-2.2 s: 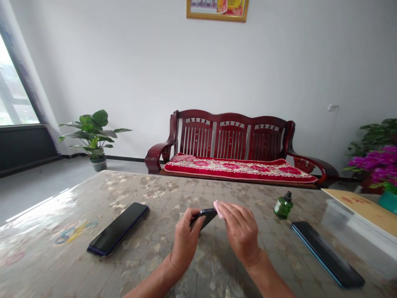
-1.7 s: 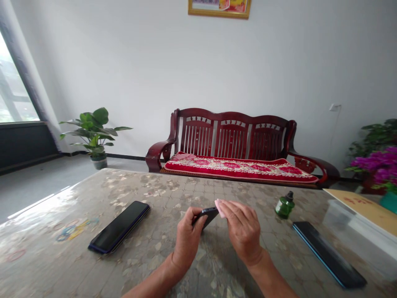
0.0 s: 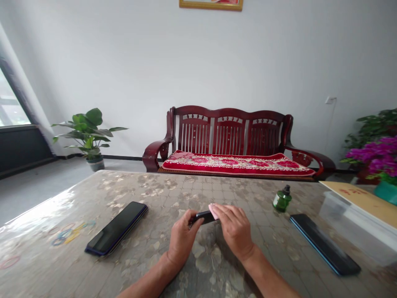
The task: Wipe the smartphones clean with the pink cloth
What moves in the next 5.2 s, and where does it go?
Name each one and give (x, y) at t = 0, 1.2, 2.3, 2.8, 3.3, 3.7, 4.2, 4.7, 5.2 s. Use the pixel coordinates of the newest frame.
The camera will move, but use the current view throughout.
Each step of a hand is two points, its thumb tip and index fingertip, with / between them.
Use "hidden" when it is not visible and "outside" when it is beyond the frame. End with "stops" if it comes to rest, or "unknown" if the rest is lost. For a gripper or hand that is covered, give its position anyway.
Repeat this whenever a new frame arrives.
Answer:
dark blue-grey smartphone: (207, 219) (213, 221) (213, 220) (212, 220) (211, 220) (214, 219) (212, 221) (214, 218) (213, 225)
small pink cloth: (213, 211) (220, 211) (207, 217) (208, 217) (211, 215) (232, 206) (217, 212) (233, 203) (228, 208)
left hand: (200, 218)/(199, 219) (202, 223)/(201, 225) (202, 222)/(202, 224) (203, 223)/(202, 225) (202, 224)/(202, 226) (201, 223)/(200, 226) (202, 223)/(201, 225) (201, 222)/(205, 211) (205, 235)/(207, 216)
right hand: (220, 214)/(211, 206) (226, 213)/(218, 207) (213, 221)/(204, 212) (214, 221)/(206, 212) (216, 219)/(208, 211) (237, 209)/(230, 201) (222, 216)/(214, 208) (237, 207)/(232, 202) (233, 210)/(227, 208)

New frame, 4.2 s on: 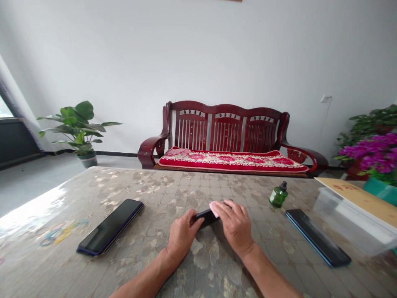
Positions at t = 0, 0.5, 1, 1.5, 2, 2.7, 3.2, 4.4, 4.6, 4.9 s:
dark blue-grey smartphone: (209, 217) (211, 214) (210, 221) (214, 227) (215, 229) (218, 238) stops
small pink cloth: (215, 209) (231, 199) (225, 204) (223, 206) (222, 207) (219, 211) (215, 217) (214, 212) (217, 222) (217, 211)
left hand: (199, 219)/(198, 221) (199, 219)/(203, 208) (202, 231)/(204, 213) (209, 254)/(212, 224) (215, 261)/(213, 227) (219, 278)/(215, 241) (217, 281)/(218, 239) (218, 279)/(219, 240) stops
right hand: (220, 212)/(212, 204) (235, 203)/(229, 198) (231, 206)/(225, 204) (227, 209)/(220, 207) (227, 210)/(219, 206) (224, 213)/(216, 211) (221, 218)/(214, 219) (219, 213)/(212, 214) (224, 225)/(213, 225) (223, 212)/(215, 213)

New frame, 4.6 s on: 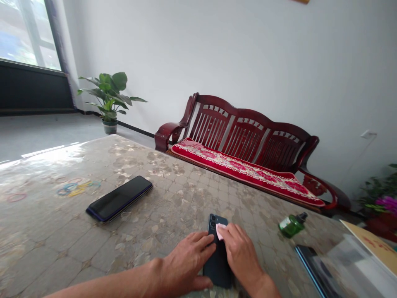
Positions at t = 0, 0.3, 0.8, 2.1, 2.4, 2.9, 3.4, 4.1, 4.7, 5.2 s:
dark blue-grey smartphone: (218, 250) (218, 249) (218, 250) (217, 251) (218, 251) (217, 250) (218, 250) (218, 249) (218, 247) (217, 241)
small pink cloth: (220, 230) (222, 218) (222, 219) (212, 220) (214, 228) (215, 238) (218, 242) (221, 230) (220, 223) (216, 230)
left hand: (211, 291)/(219, 251) (210, 290)/(218, 249) (210, 289)/(217, 250) (211, 289)/(216, 254) (214, 289)/(215, 269) (215, 290)/(211, 278) (215, 289)/(212, 277) (215, 288)/(214, 275) (212, 280)/(213, 273) (209, 270)/(211, 268)
right hand: (227, 236)/(216, 231) (229, 221)/(219, 219) (228, 225)/(219, 221) (219, 225)/(210, 223) (220, 234)/(209, 230) (222, 242)/(212, 241) (226, 247)/(214, 247) (230, 235)/(218, 234) (228, 228)/(217, 228) (221, 234)/(213, 235)

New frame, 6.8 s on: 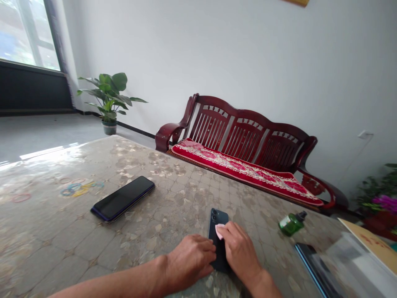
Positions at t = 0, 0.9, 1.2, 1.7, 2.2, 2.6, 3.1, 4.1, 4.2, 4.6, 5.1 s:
small pink cloth: (220, 230) (221, 230) (217, 224) (215, 224) (212, 227) (211, 234) (214, 230) (223, 220) (224, 222) (223, 222) (218, 233)
right hand: (228, 235)/(217, 235) (229, 234)/(218, 234) (226, 229)/(215, 229) (223, 229)/(213, 231) (219, 230)/(211, 234) (219, 236)/(210, 240) (222, 233)/(212, 235) (231, 226)/(220, 222) (232, 227)/(220, 224) (230, 227)/(221, 229) (224, 236)/(214, 238)

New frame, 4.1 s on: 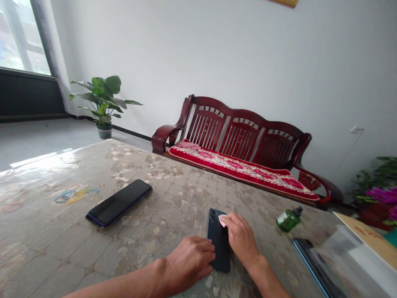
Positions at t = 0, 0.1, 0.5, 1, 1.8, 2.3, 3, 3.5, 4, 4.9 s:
small pink cloth: (222, 219) (223, 221) (222, 221) (217, 233) (213, 224) (214, 223) stops
right hand: (230, 225)/(219, 222) (231, 226)/(219, 224) (229, 226)/(220, 229) (223, 235)/(213, 237) (218, 227)/(210, 232) (221, 227)/(212, 229) (225, 226)/(215, 229) stops

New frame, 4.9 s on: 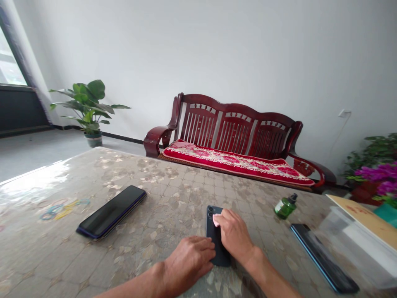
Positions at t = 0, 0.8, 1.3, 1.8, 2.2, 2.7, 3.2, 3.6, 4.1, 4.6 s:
dark blue-grey smartphone: (217, 236) (218, 236) (217, 236) (217, 235) (216, 235) (215, 235) (210, 212) (212, 216) stops
small pink cloth: (216, 219) (215, 210) (215, 209) (214, 229) (215, 230) (216, 227) (226, 215) (226, 210) (216, 212) (212, 208)
left hand: (215, 264)/(213, 267) (215, 265)/(215, 264) (212, 263)/(216, 260) (215, 254)/(210, 261) (203, 220)/(220, 214) (207, 228)/(220, 216) (202, 232)/(198, 211) stops
right hand: (221, 220)/(215, 225) (219, 212)/(214, 216) (219, 212)/(214, 216) (222, 232)/(214, 237) (222, 233)/(211, 233) (223, 230)/(213, 229) (233, 220)/(223, 214) (232, 213)/(223, 211) (224, 213)/(213, 213) (217, 211)/(209, 212)

